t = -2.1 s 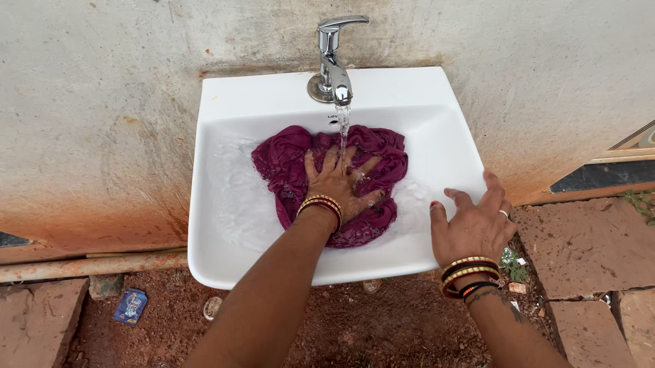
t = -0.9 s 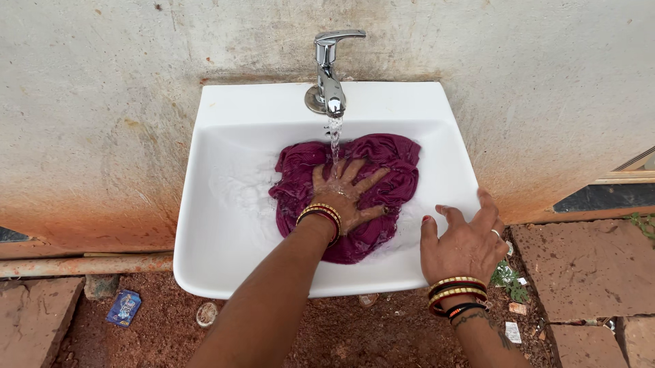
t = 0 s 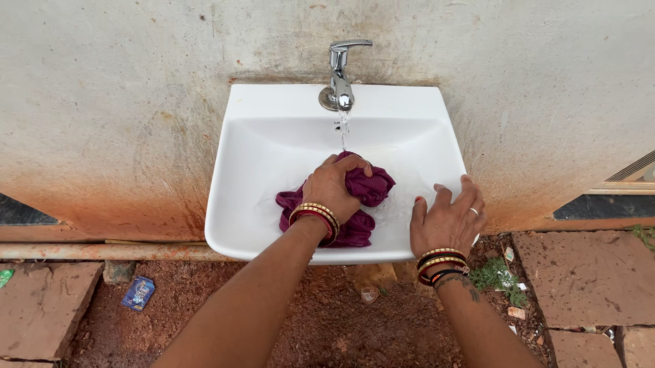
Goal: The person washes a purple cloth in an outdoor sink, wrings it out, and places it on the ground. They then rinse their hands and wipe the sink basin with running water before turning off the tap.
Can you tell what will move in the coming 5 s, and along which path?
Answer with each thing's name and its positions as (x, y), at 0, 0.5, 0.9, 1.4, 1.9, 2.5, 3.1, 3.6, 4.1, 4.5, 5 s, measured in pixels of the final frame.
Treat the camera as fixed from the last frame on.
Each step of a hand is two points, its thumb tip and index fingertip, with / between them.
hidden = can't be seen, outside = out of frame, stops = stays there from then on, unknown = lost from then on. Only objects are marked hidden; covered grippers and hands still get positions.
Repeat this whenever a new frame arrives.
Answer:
purple cloth: (343, 199) (362, 159) (341, 163) (341, 164) (356, 162) (248, 150) (119, 219) (32, 208) outside (34, 221) (34, 221)
left hand: (352, 202)/(367, 177) (345, 184)/(342, 145) (270, 140)/(295, 142) (306, 136)/(296, 130) (315, 139)/(312, 156) (113, 127)/(138, 131) outside outside outside outside (256, 167)/(259, 160)
right hand: (420, 201)/(442, 188) (389, 148)/(363, 136) (359, 125)/(342, 119) (325, 126)/(312, 120) (353, 129)/(341, 140) (139, 109)/(131, 117) outside outside outside outside/(22, 139) (304, 170)/(311, 163)

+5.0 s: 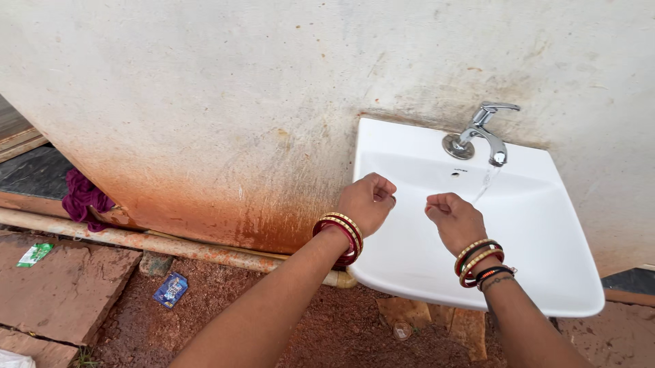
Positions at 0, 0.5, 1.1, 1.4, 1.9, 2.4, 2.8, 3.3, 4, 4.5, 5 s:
left hand: (392, 200)/(391, 192) (481, 267)/(463, 227) (517, 283)/(512, 250) (473, 286)/(461, 253) (443, 281)/(440, 272) (440, 213)/(455, 213) (431, 175)/(439, 173) (389, 212)/(378, 207) (469, 172)/(465, 166) (376, 229)/(381, 228) (416, 233)/(410, 227)
right hand: (430, 209)/(431, 202) (540, 269)/(557, 249) (537, 268)/(549, 255) (531, 273)/(544, 257) (542, 284)/(552, 268) (466, 209)/(450, 214) (443, 176)/(435, 173) (387, 199)/(376, 209) (454, 166)/(442, 163) (396, 228)/(385, 244) (514, 226)/(497, 224)

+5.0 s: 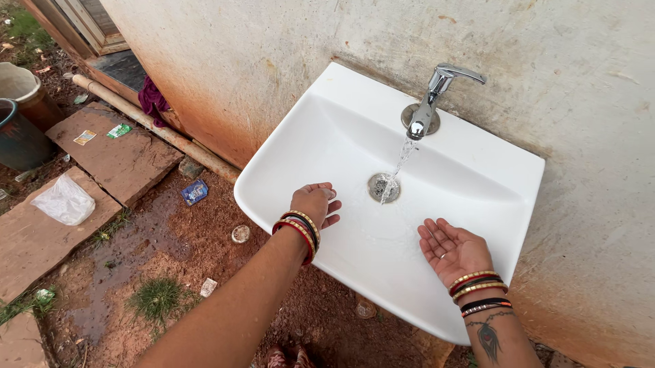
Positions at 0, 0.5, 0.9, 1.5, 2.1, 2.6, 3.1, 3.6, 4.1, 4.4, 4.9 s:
left hand: (330, 195)/(331, 189) (368, 166)/(385, 171) (406, 162)/(413, 162) (389, 176)/(402, 182) (475, 135)/(481, 125) (382, 160)/(395, 161) (400, 94)/(407, 84) (362, 104)/(351, 77) (400, 163)/(405, 170) (412, 142)/(417, 149) (359, 143)/(370, 152)
right hand: (449, 227)/(436, 221) (400, 180)/(386, 177) (425, 165)/(412, 163) (433, 198)/(418, 193) (485, 135)/(473, 133) (410, 163)/(395, 157) (432, 114)/(424, 114) (399, 150)/(440, 110) (414, 165)/(432, 117) (418, 171)/(436, 116) (407, 166)/(436, 126)

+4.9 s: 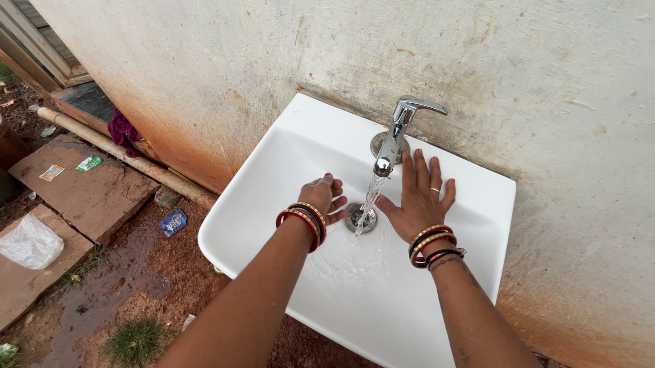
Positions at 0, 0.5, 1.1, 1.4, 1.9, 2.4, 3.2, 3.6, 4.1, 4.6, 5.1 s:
left hand: (329, 175)/(340, 184) (346, 188)/(365, 188) (477, 223)/(478, 213) (380, 205)/(395, 211) (448, 221)/(460, 234) (352, 192)/(365, 188) (345, 240)/(334, 216) (357, 252)/(355, 222) (356, 248)/(354, 234) (362, 265)/(366, 231) (369, 258)/(368, 212)
right hand: (379, 198)/(406, 156) (387, 185)/(373, 192) (489, 211)/(467, 209) (519, 259)/(508, 248) (504, 240)/(477, 239) (488, 258)/(484, 252) (450, 258)/(476, 224) (371, 252)/(394, 220) (375, 249)/(390, 218) stops

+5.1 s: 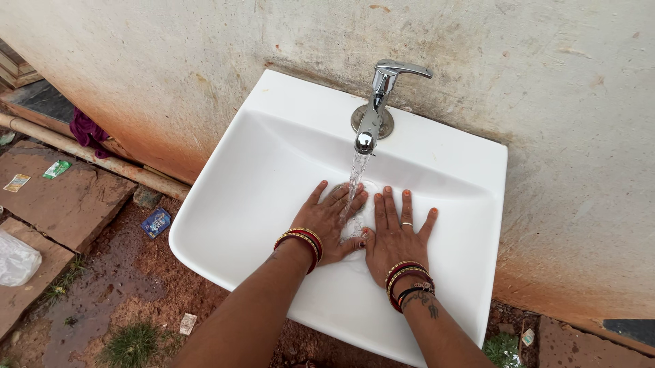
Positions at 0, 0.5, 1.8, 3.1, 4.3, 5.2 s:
left hand: (364, 241)/(358, 193) (338, 238)/(332, 207) (366, 232)/(346, 219) (213, 211)/(209, 206) (261, 176)/(265, 134) (304, 194)/(307, 159)
right hand: (369, 231)/(380, 196) (369, 230)/(380, 198) (369, 229)/(381, 197) (340, 224)/(356, 189) (263, 223)/(285, 186) (458, 249)/(483, 221)

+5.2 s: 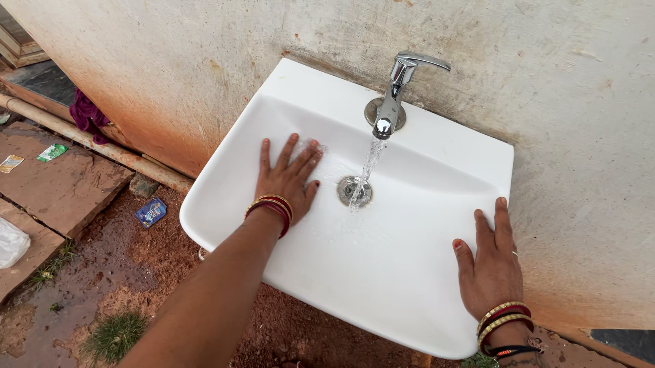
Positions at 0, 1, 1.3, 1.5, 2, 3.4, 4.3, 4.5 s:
left hand: (314, 182)/(318, 149) (346, 203)/(347, 163) (426, 207)/(393, 177) (521, 231)/(489, 194) (289, 193)/(296, 157) (343, 337)/(369, 306) (307, 208)/(310, 164) (328, 213)/(335, 173)
right hand: (460, 240)/(485, 215) (502, 229)/(469, 220) (518, 229)/(474, 219) (529, 224)/(486, 210) (458, 266)/(512, 239) (442, 302)/(449, 281) (447, 301)/(451, 282) (465, 298)/(488, 278)

